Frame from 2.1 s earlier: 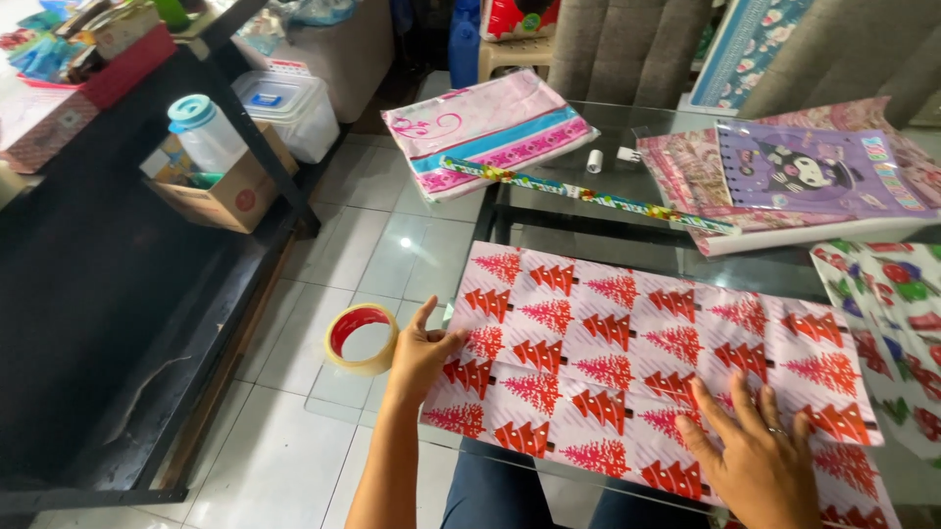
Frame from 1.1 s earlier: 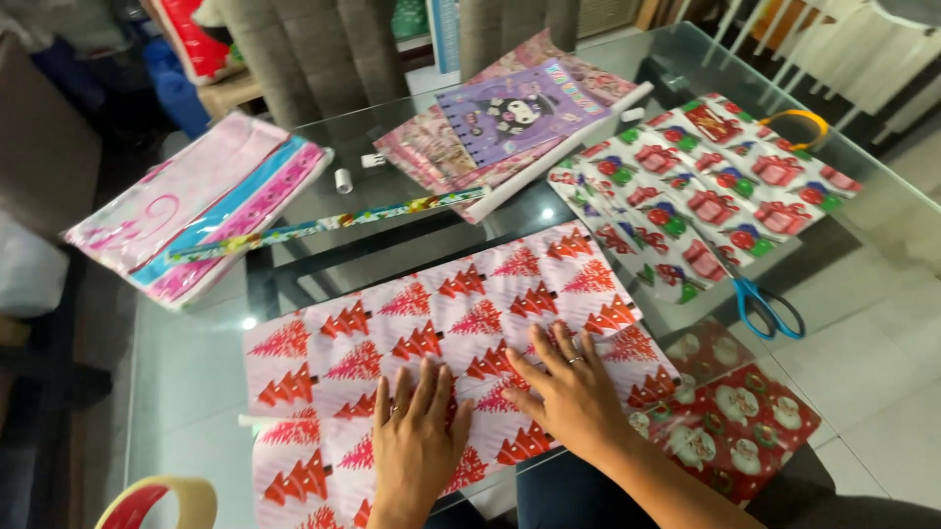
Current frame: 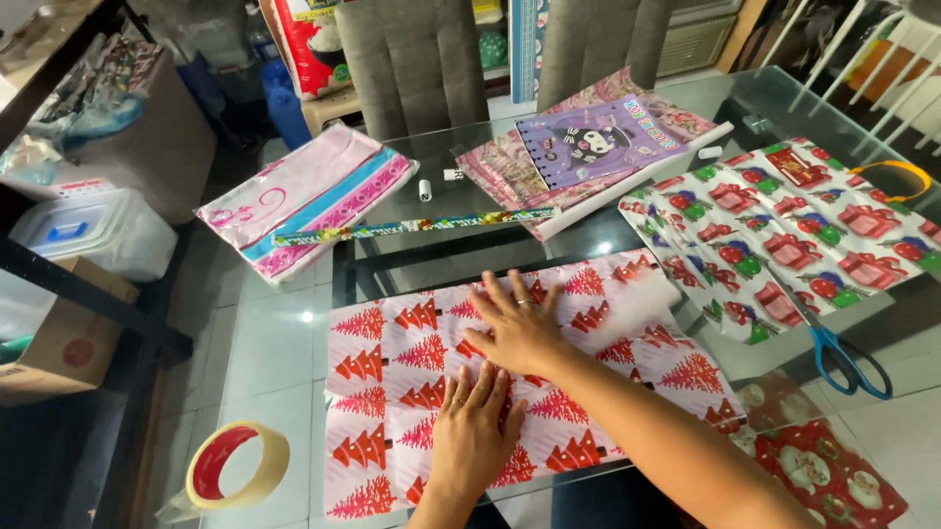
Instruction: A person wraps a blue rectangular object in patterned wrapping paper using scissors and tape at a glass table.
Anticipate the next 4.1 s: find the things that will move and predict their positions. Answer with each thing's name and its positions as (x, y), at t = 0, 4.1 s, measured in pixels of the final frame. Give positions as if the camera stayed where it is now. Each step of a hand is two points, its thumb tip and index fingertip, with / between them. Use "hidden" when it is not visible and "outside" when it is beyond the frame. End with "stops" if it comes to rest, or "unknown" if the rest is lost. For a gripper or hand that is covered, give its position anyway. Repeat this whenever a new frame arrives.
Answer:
pink wrapping paper with red trees: (515, 375) (543, 376)
left hand: (523, 402)/(504, 371) (336, 408)/(331, 408)
right hand: (461, 328)/(468, 285) (708, 314)/(714, 316)

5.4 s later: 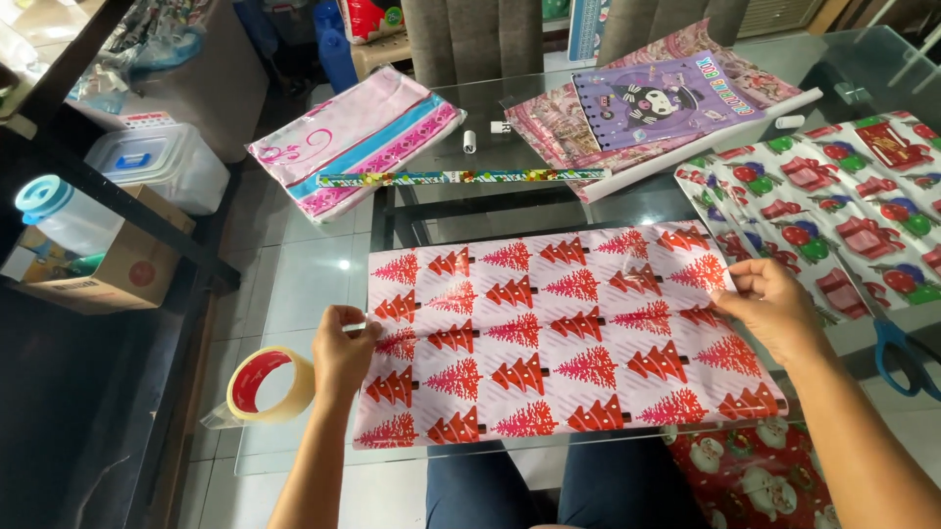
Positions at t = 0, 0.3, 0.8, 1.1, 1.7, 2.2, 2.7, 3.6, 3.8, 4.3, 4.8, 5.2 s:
left hand: (376, 324)/(362, 315) (505, 329)/(525, 285) (551, 357)/(548, 310) (553, 357)/(548, 309) (556, 367)/(535, 311) (557, 369)/(528, 312) (556, 370)/(524, 314) (554, 370)/(525, 318) (554, 371)/(524, 319) (555, 370)/(523, 317) (555, 371)/(525, 318) (423, 323)/(401, 314)
right hand: (716, 299)/(731, 276) (710, 302)/(724, 273) (602, 345)/(593, 308) (596, 352)/(608, 301) (598, 353)/(603, 306) (599, 353)/(595, 312) (598, 353)/(596, 312) (600, 355)/(603, 313) (600, 356)/(604, 313) (603, 358)/(603, 315) (568, 351)/(557, 309) (562, 356)/(546, 314)

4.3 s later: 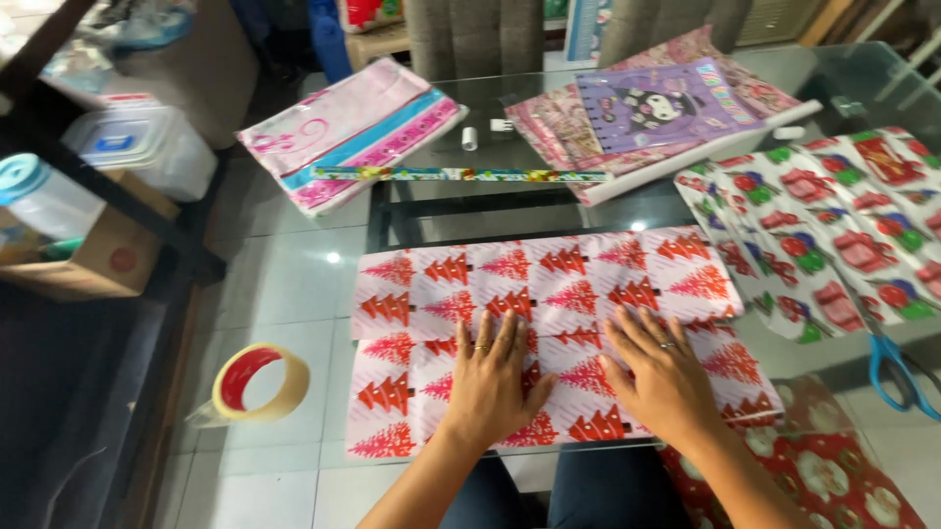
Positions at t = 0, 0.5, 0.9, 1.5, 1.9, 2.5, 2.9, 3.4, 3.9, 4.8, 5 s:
left hand: (556, 376)/(524, 321) (557, 378)/(526, 322) (422, 325)/(398, 314) (353, 307)/(345, 317) (363, 316)/(367, 333) (361, 318)/(367, 324) (362, 323)/(361, 327) (370, 323)/(353, 299) (537, 366)/(515, 314) (573, 359)/(565, 316) (573, 364)/(564, 319)
right hand: (603, 365)/(604, 321) (568, 357)/(558, 313) (562, 361)/(547, 318) (552, 374)/(542, 320) (551, 374)/(541, 323) (549, 376)/(539, 323) (548, 375)/(538, 324) (547, 373)/(538, 324) (549, 375)/(546, 326) (575, 369)/(584, 321) (576, 368)/(583, 322)

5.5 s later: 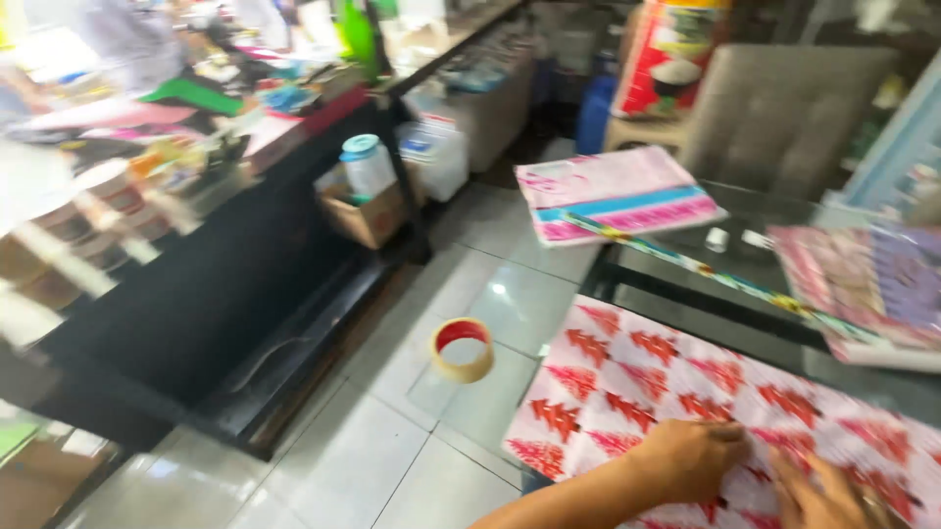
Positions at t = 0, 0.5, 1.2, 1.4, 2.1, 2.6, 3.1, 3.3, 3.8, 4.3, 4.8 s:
pink wrapping paper with red trees: (720, 433) (698, 417) (724, 430) (727, 433) (726, 435) (718, 432) (722, 432) (723, 431) (733, 441) (749, 450) (762, 470)
left hand: (730, 482)/(742, 457) (704, 475)/(709, 438) (713, 456)/(712, 437) (710, 454)/(711, 436) outside/(766, 464) outside/(764, 472) outside/(762, 470) outside/(762, 471) outside/(766, 468) outside/(769, 470) (694, 482)/(675, 411)

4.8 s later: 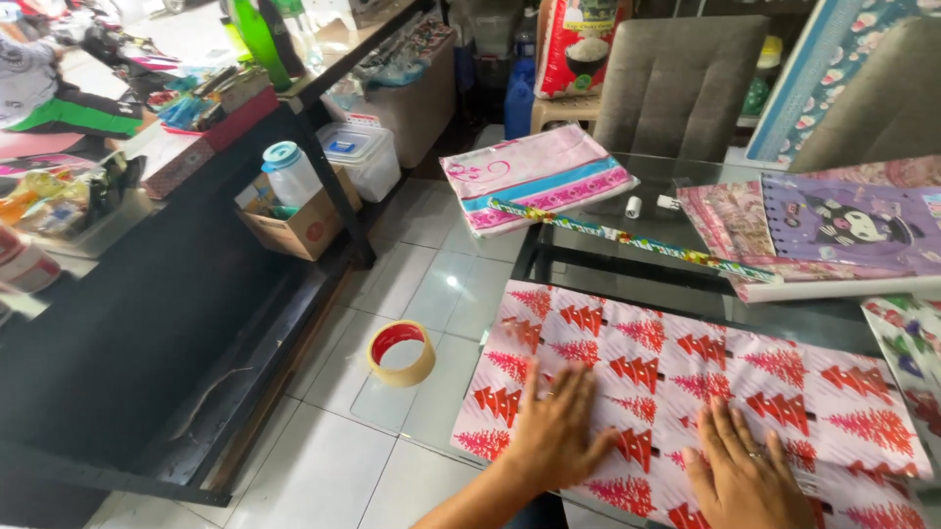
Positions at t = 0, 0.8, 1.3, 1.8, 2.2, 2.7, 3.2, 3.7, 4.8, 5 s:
pink wrapping paper with red trees: (684, 408) (690, 419) (685, 411) (670, 425) stops
roll of clear tape with red core: (400, 353) (400, 353) (401, 345) (542, 384) (612, 434) (580, 433) (558, 436) outside outside outside
left hand: (624, 434)/(603, 372) (486, 359)/(454, 312) (412, 370)/(414, 367) (529, 424)/(531, 425) (574, 463)/(581, 452) (595, 507)/(568, 478) (564, 475)/(559, 477) outside/(524, 519) outside outside
right hand: (686, 456)/(702, 406) (683, 459)/(700, 407) (670, 420)/(694, 370) (651, 417)/(630, 361) (625, 448)/(629, 376) (666, 471)/(649, 379) (633, 455)/(628, 447) (607, 517)/(603, 518) outside outside

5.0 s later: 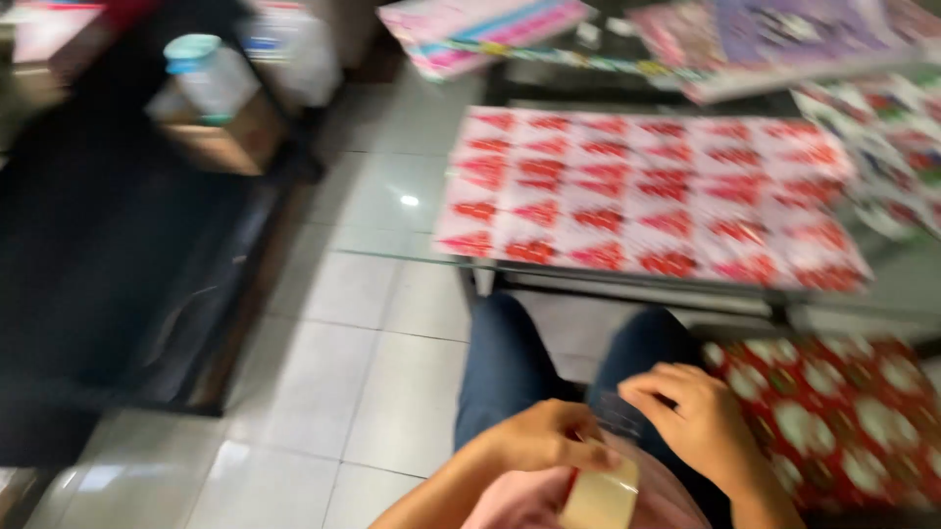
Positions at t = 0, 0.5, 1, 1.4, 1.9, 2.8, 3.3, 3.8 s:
roll of clear tape with red core: (600, 492) (620, 479) (634, 461) (633, 467) (577, 476) stops
blue-handled scissors: hidden outside outside outside (768, 483) (735, 506) stops
left hand: (614, 462)/(593, 452) (641, 473)/(649, 403) (648, 478)/(657, 397) (646, 490)/(659, 394) (579, 480)/(606, 395) (569, 510)/(625, 423) (574, 510)/(631, 426) (578, 512)/(632, 423)
right hand: (630, 395)/(626, 396) (658, 392)/(654, 395) (904, 295)/(911, 291) outside outside/(790, 483) outside outside outside

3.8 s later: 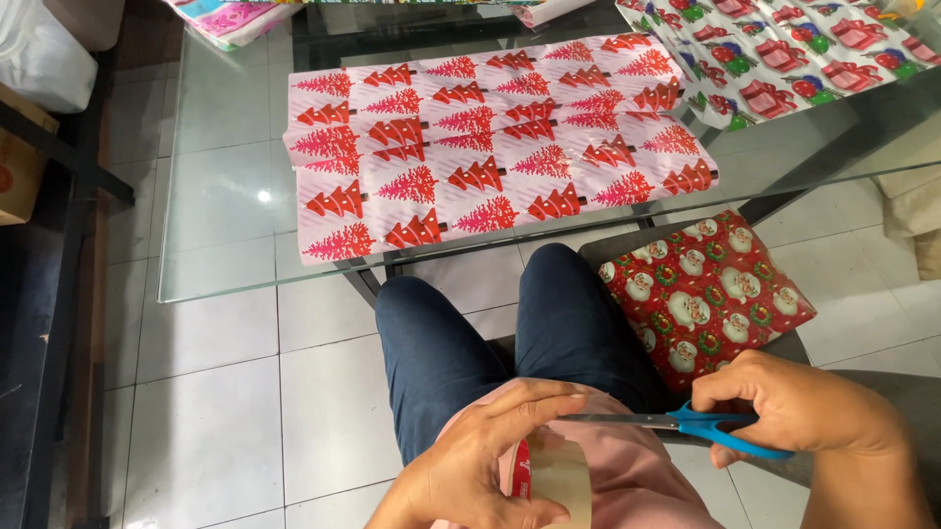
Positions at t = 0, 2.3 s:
roll of clear tape with red core: (551, 479) (513, 457)
left hand: (563, 518)/(585, 398) (528, 525)/(469, 356)

